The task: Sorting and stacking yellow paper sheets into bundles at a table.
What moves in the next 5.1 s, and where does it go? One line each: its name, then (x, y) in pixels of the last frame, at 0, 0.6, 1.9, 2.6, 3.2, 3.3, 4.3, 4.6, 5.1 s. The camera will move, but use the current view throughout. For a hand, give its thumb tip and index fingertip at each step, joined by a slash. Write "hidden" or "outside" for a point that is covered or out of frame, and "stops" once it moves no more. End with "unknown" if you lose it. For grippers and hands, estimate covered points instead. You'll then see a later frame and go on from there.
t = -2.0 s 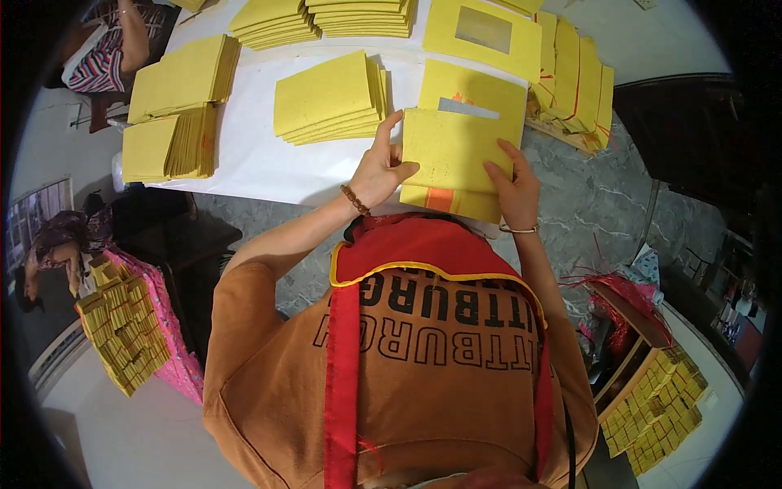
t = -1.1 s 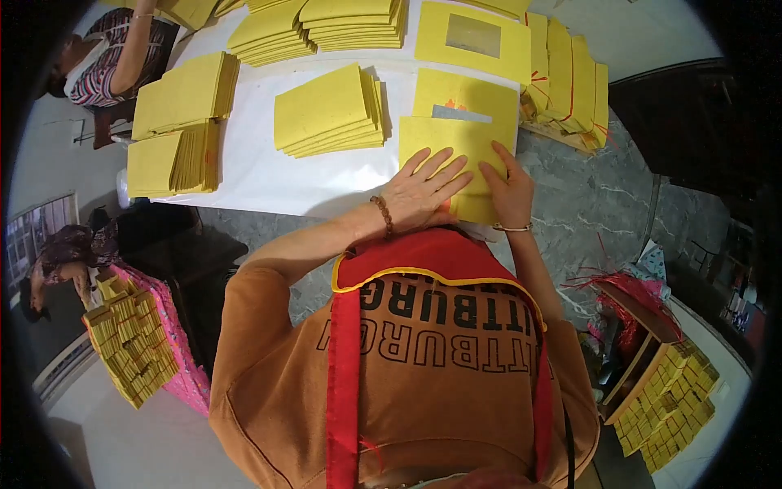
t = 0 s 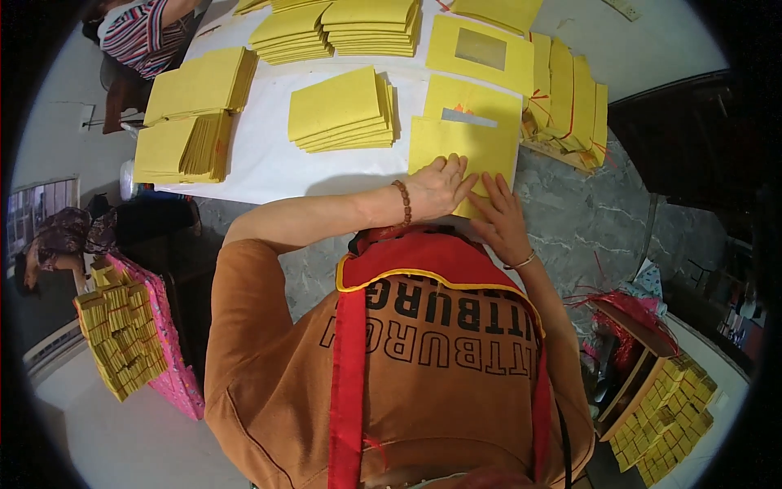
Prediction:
folded yellow paper packet: (461, 154) (342, 88) (334, 97) stops
left hand: (449, 194)/(471, 170) (336, 110)/(349, 81) (430, 204)/(441, 187) (429, 182)/(429, 182) (422, 166)/(440, 146) (416, 162)/(439, 148) (424, 157)/(419, 160) (427, 152)/(425, 161) (466, 191)/(476, 147)
right hand: (471, 222)/(472, 190) (532, 185)/(527, 169) (489, 185)/(487, 178) (524, 174)/(494, 174) (496, 182)/(496, 170) (502, 186)/(503, 172) (491, 176)/(506, 151) (489, 173)/(500, 154) (489, 174)/(499, 155)

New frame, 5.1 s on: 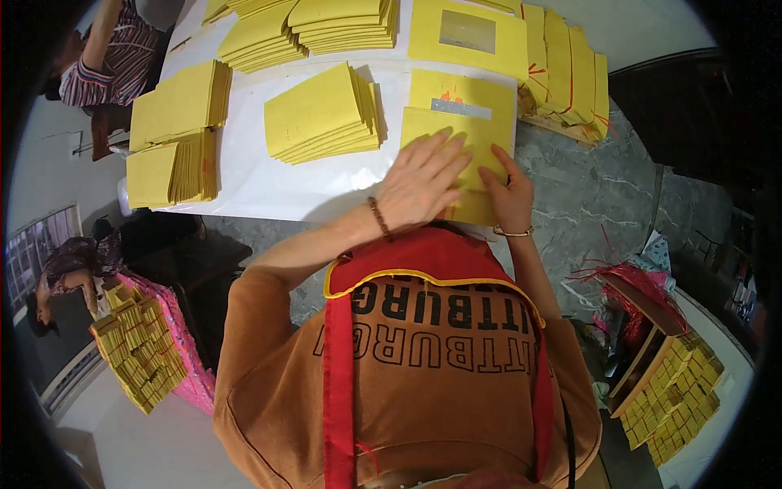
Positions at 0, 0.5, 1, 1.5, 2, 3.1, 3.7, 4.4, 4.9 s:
folded yellow paper packet: (455, 149) (453, 153) (456, 151) (453, 147) (315, 105) (334, 115) (319, 162) (308, 117) (279, 131)
stack of folded yellow paper: (321, 117) (321, 117) (321, 117) (321, 117) (321, 117) (333, 125) (306, 134) (294, 112) (258, 113)
left hand: (458, 194)/(466, 149) (452, 205)/(466, 159) (452, 196)/(466, 153) (447, 176)/(466, 149) (310, 127)/(315, 103) (311, 122)/(318, 116) (304, 179)/(258, 121) (241, 149)/(236, 111) (262, 143)/(217, 110)
right hand: (483, 170)/(493, 148) (454, 209)/(468, 174) (448, 218)/(455, 181) (509, 186)/(509, 161) (432, 135)/(428, 109) (359, 109)/(378, 90) (341, 166)/(345, 89) (326, 131)/(328, 105) (321, 116)/(330, 56)

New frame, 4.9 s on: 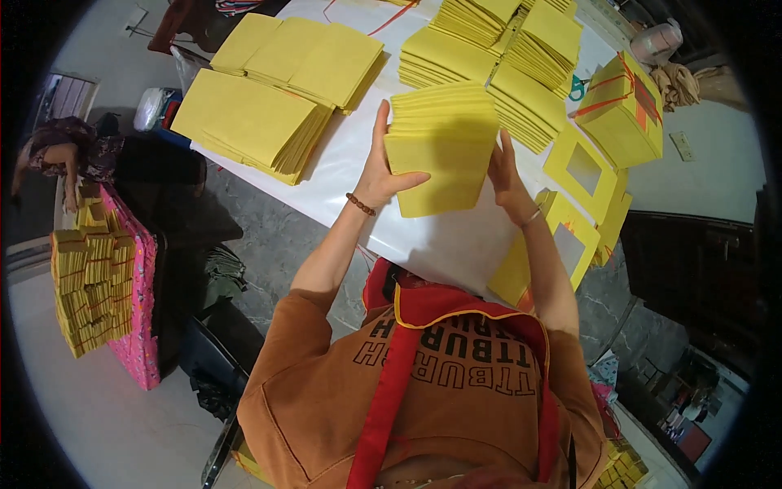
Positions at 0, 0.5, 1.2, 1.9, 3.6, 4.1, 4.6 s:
folded yellow paper packet: (440, 174) (445, 191) hidden hidden (539, 215) (501, 194) (499, 179)
stack of folded yellow paper: (441, 147) (446, 155) (549, 215) (569, 240) (524, 206) (498, 174) (478, 110)
left hand: (428, 178)/(381, 103) (434, 199)/(403, 126) (528, 196)/(527, 169) (555, 233)/(561, 201) (525, 225)/(505, 157) (501, 184)/(493, 118) (470, 87)/(468, 62)
right hand: (496, 193)/(502, 132) (439, 201)/(451, 152) (553, 211)/(525, 187) (566, 247)/(538, 217) (542, 215)/(530, 190) (522, 195)/(495, 171) (529, 186)/(510, 166)

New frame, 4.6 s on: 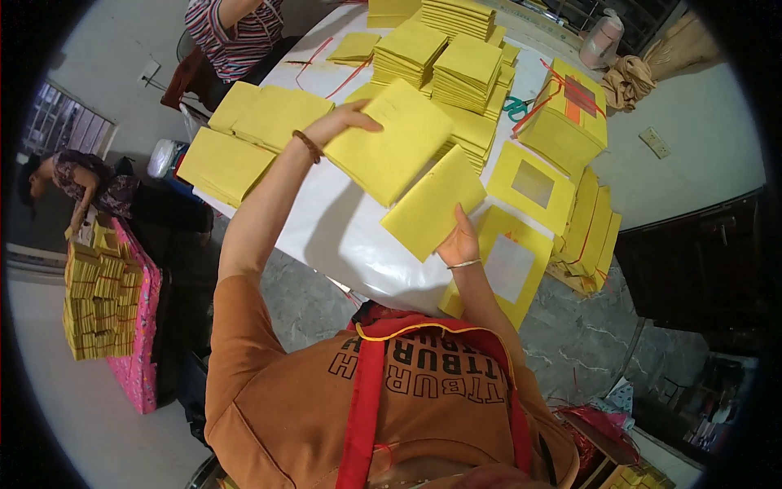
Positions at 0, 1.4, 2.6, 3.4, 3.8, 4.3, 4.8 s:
folded yellow paper packet: (433, 203) (439, 209) (435, 224) (417, 230) (418, 234) stops
stack of folded yellow paper: (387, 142) (375, 99) (367, 106) stops
left hand: (378, 125)/(387, 105) (362, 82)/(371, 90) (419, 186)/(419, 158) (390, 228)/(375, 216) (385, 229)/(370, 216) (454, 276)/(461, 269) (463, 314)/(469, 304)
right hand: (461, 204)/(443, 190) (463, 208)/(454, 198) (458, 211)/(450, 196) (552, 278)/(553, 270) (552, 284)/(554, 277) (521, 301)/(531, 289) (509, 305)/(511, 299)

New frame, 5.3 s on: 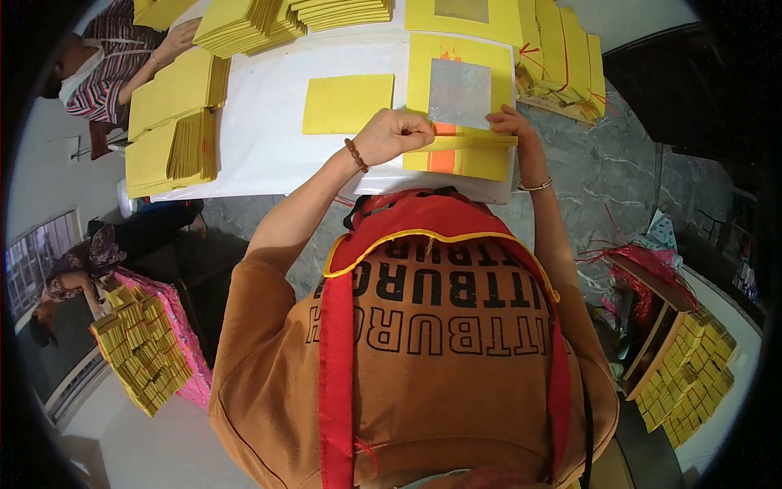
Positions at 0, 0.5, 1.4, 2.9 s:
left hand: (426, 139)/(426, 142) (420, 130)/(431, 107) (418, 105)/(401, 121) (465, 137)/(479, 110)
right hand: (519, 127)/(496, 131) (493, 134)/(492, 117) (498, 122)/(512, 104) (499, 148)/(497, 120)

